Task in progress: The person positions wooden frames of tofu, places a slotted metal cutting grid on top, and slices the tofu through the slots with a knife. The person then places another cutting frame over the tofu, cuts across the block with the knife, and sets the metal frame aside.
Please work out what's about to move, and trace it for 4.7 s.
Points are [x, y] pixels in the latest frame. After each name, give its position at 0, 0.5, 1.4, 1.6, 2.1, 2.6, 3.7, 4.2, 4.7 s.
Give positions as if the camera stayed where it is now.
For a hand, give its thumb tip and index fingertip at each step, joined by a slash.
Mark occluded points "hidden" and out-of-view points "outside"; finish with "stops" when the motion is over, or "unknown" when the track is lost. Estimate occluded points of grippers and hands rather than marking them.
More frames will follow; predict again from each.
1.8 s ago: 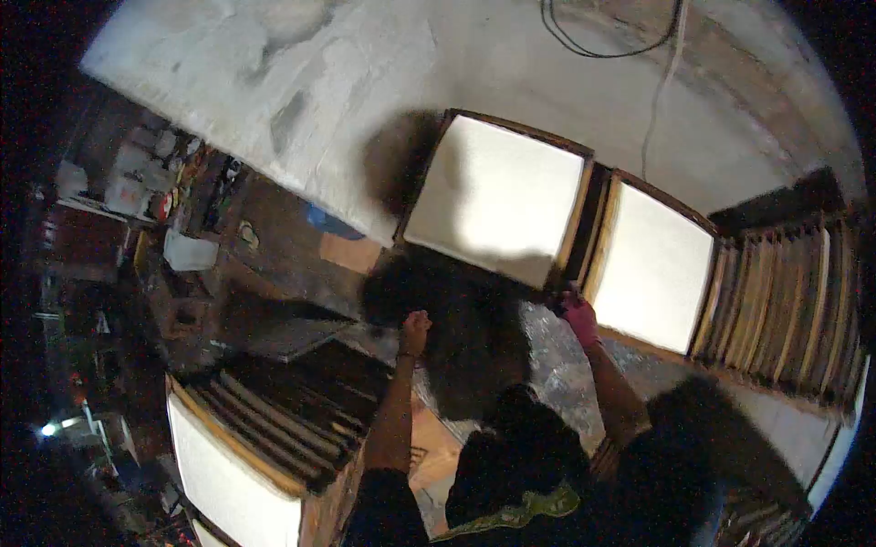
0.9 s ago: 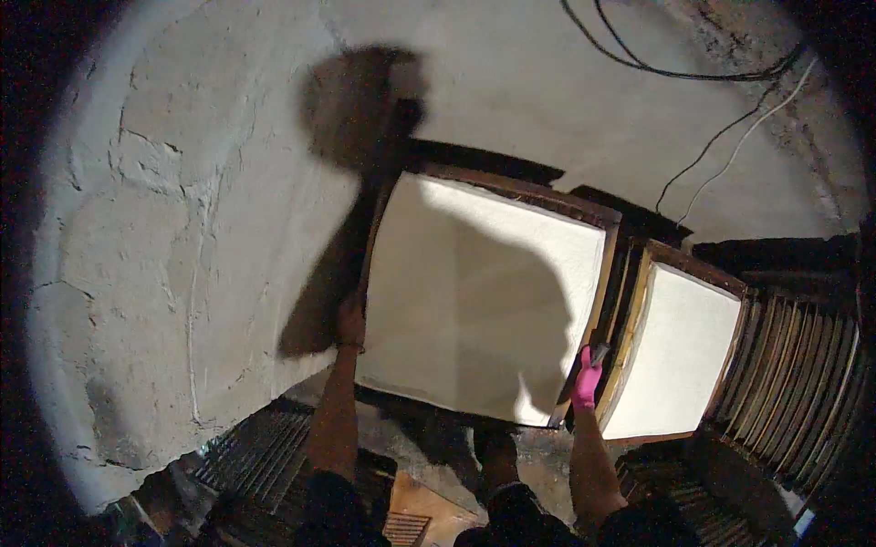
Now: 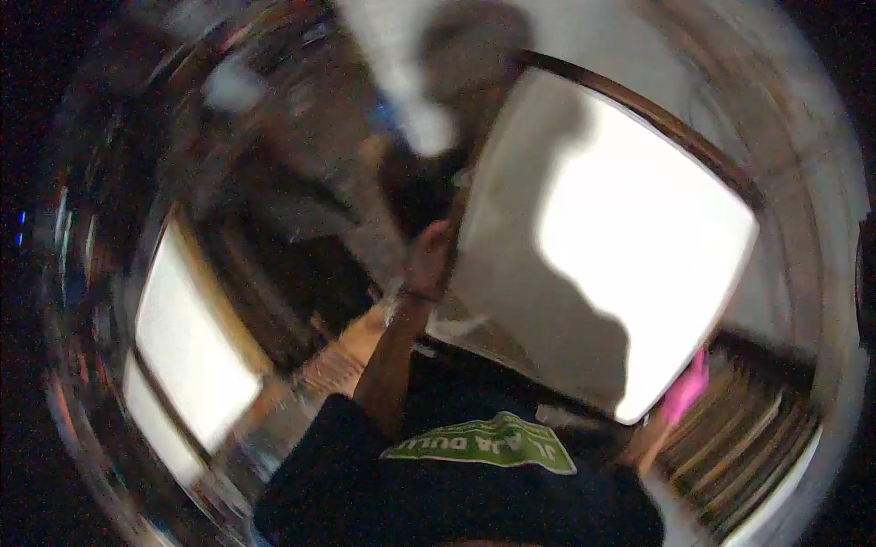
wooden frame of white tofu: [602, 246] [374, 368] [173, 391] [176, 377] [184, 364] [187, 354] [191, 349] [190, 355] [197, 343]
knife with a gray handle: hidden hidden [162, 257] [177, 260] [205, 255] [214, 253] [219, 256] [244, 308] [278, 364]
left hand: [446, 232]/[451, 228] [281, 388]/[291, 379] [157, 418]/[159, 409] [161, 404]/[163, 399] [166, 393]/[170, 388] [166, 383]/[170, 378] [167, 382]/[172, 377] [181, 432]/[184, 422] [214, 440]/[212, 433]
right hand: [701, 345]/[693, 336] [592, 399]/[594, 365] [169, 276]/[181, 268] [182, 280]/[194, 268] [208, 274]/[221, 266] [217, 269]/[226, 261] [227, 275]/[235, 271] [244, 320]/[249, 316] [287, 380]/[271, 363]

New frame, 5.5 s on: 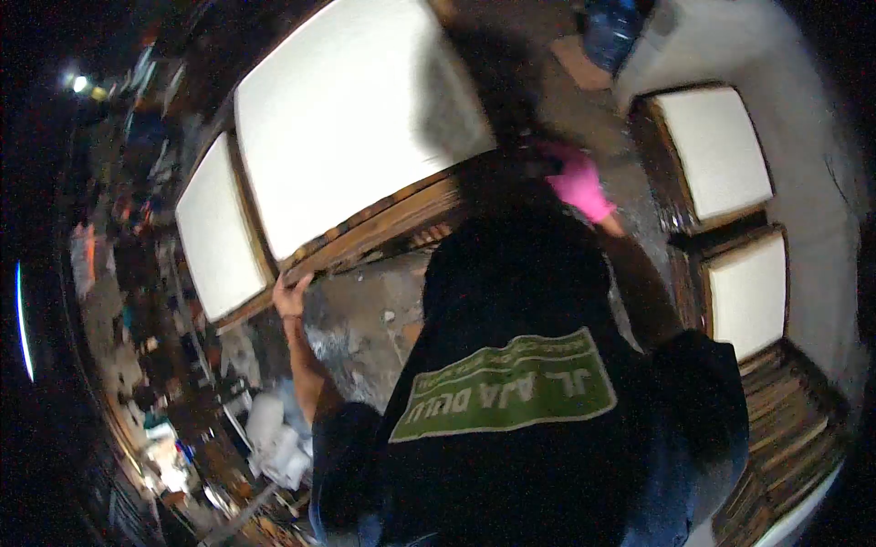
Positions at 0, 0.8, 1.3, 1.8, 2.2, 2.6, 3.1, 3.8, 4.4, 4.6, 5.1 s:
wooden frame of white tofu: [359, 130] [357, 104] stops
wooden frame of white tofu: [746, 294] [746, 294] [746, 294] [746, 294] [746, 294] [741, 291] [742, 290] [783, 295] [801, 288] [738, 313] [284, 389]
knife with a gray handle: [541, 164] [599, 207] [656, 283] [701, 375] [715, 376] [722, 364] [731, 367] hidden hidden hidden hidden
left hand: [307, 274]/[297, 266] [354, 293]/[333, 296] [545, 247]/[539, 237] [658, 245]/[655, 239] [707, 243]/[699, 239] [709, 238]/[702, 236] [711, 237]/[706, 238] [751, 236]/[746, 237] [720, 313]/[714, 304] [548, 421]/[559, 399] [251, 468]/[262, 456]
right hand: [544, 170]/[538, 146] [595, 217]/[601, 199] [650, 292]/[650, 281] [701, 370]/[695, 367] [714, 368]/[705, 376] [725, 363]/[719, 367] [729, 354]/[721, 347] [800, 300]/[796, 296] [842, 272]/[835, 250] [852, 283]/[843, 247] [473, 411]/[483, 185]

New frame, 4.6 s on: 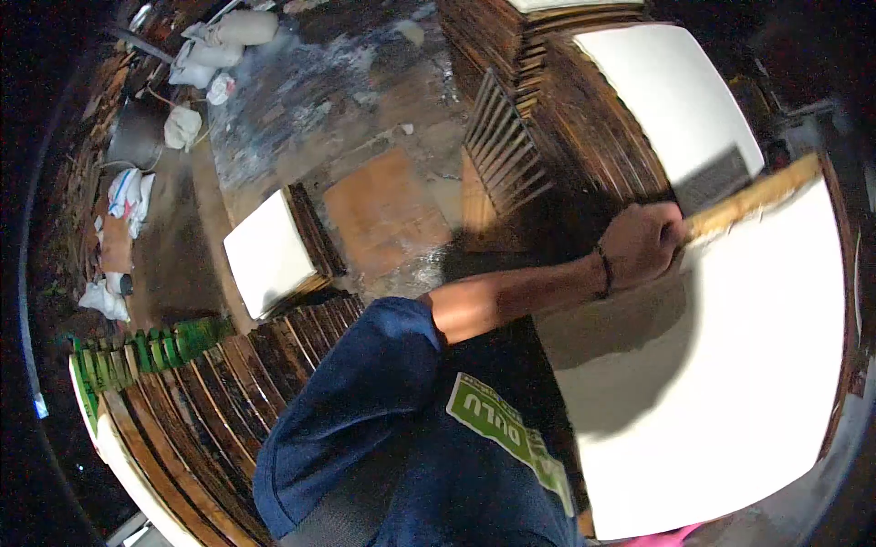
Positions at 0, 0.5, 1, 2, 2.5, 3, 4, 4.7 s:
wooden frame of white tofu: [698, 356] [608, 37] outside outside outside outside outside outside
knife with a gray handle: hidden hidden hidden [622, 14] [612, 16] [612, 20] [531, 37] [533, 41]
left hand: [680, 228]/[667, 238] outside outside outside outside outside outside outside
right hand: [723, 452]/[722, 442] [796, 188]/[787, 189] outside [603, 7]/[613, 25] [596, 9]/[599, 27] [593, 16]/[597, 33] [519, 32]/[535, 36] [526, 39]/[543, 39]

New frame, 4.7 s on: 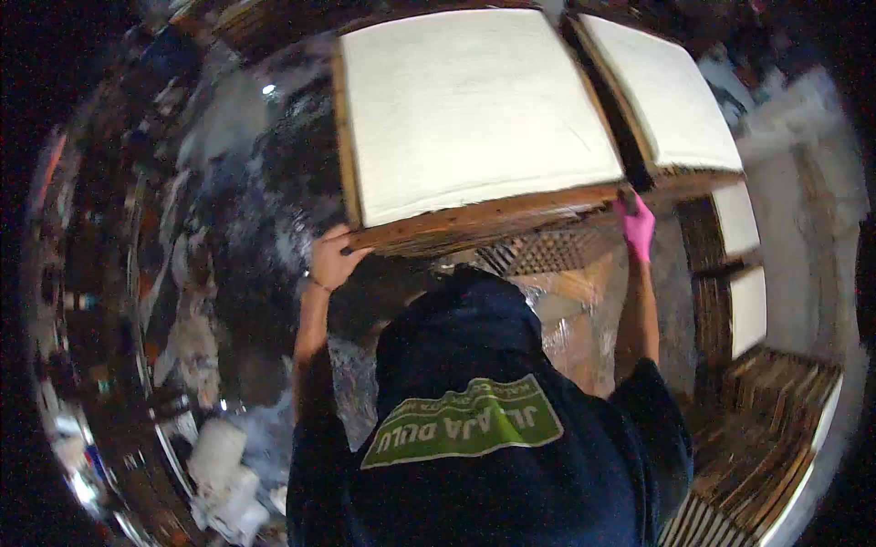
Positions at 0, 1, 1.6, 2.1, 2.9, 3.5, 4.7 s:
slotted metal cutting grid: [534, 253] [534, 253] [534, 253] [534, 253] [613, 265] [660, 307] [464, 96]
knife with a gray handle: [628, 200] [652, 202] [626, 251] [581, 272] [641, 305] [763, 390] [600, 59]
left hand: [368, 249]/[359, 238] [372, 253]/[360, 247] [375, 264]/[347, 246] [387, 343]/[377, 327] [438, 310]/[436, 287] [513, 321]/[511, 316] [363, 128]/[356, 132]
right hand: [617, 202]/[624, 186] [638, 203]/[641, 188] [615, 242]/[618, 247] [577, 259]/[569, 258] [637, 290]/[631, 285] [757, 370]/[763, 325] [596, 68]/[610, 74]

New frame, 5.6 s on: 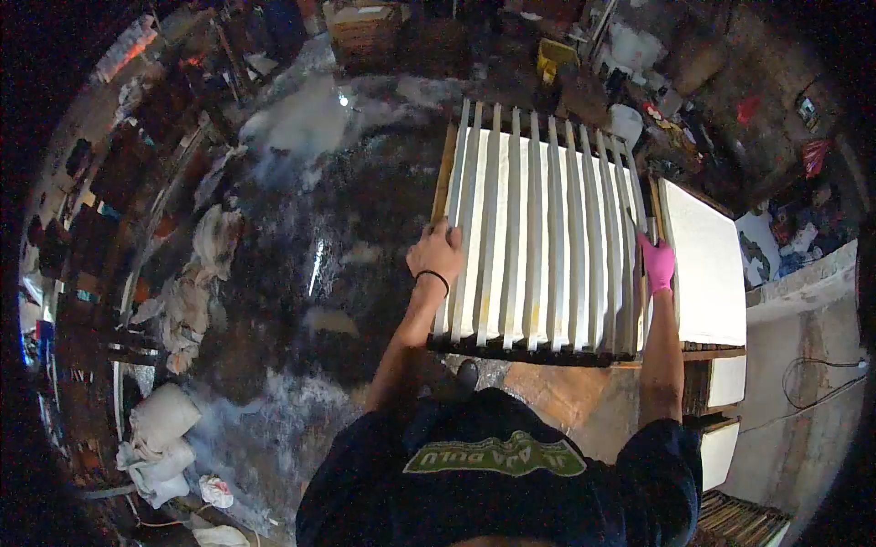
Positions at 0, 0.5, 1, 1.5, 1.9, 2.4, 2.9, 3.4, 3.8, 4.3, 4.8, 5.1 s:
slotted metal cutting grid: [543, 230] [542, 240] [547, 239] [542, 253] [536, 248] [541, 241] [553, 247] [533, 250] [540, 243] [541, 246] [538, 254] [535, 257]
knife with a gray handle: [652, 230] [660, 291] [660, 305] [658, 343] [641, 347] [644, 350] [701, 353] [678, 235] [543, 130] [494, 128] [479, 218] [467, 300]
left hand: [451, 232]/[442, 225] [440, 319]/[428, 302] [440, 326]/[431, 308] [431, 334]/[426, 315] [419, 333]/[411, 321] [417, 334]/[408, 322] [434, 249]/[423, 230] [451, 220]/[452, 194] [463, 216]/[447, 187] [461, 222]/[429, 215] [451, 221]/[428, 209] [462, 218]/[436, 212]
right hand: [641, 235]/[650, 243] [646, 298]/[651, 300] [647, 313]/[652, 316] [647, 351]/[649, 344] [638, 358]/[654, 338] [639, 364]/[656, 337] [700, 356]/[699, 352] [684, 239]/[676, 227] [556, 128]/[545, 126] [479, 128]/[487, 122] [465, 214]/[475, 200] [456, 300]/[466, 280]

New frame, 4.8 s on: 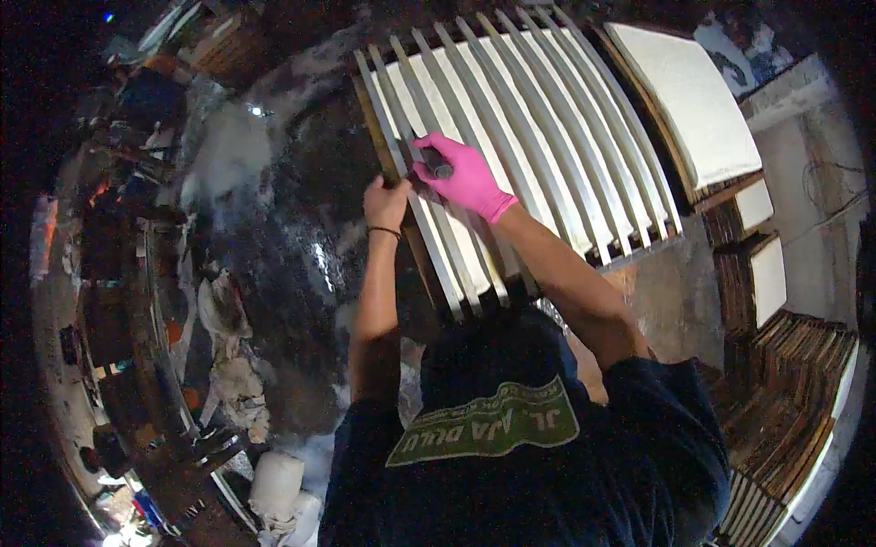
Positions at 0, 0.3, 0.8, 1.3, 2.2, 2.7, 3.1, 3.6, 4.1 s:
knife with a gray handle: [435, 167] [471, 264] [513, 336] [485, 45] [518, 291] [589, 186] [454, 19] [527, 212] [583, 296]
left hand: [410, 176]/[381, 176] [418, 170]/[390, 176] [420, 169]/[395, 175] [417, 172]/[403, 145] [416, 173]/[408, 147] [431, 155]/[417, 123] [447, 154]/[435, 125] stops
right hand: [417, 172]/[420, 149] [458, 270]/[458, 244] [493, 342]/[489, 319] [465, 41]/[462, 50] [509, 302]/[510, 275] [555, 179]/[550, 178] [432, 26]/[440, 26] [512, 216]/[515, 198] [562, 294]/[565, 284]

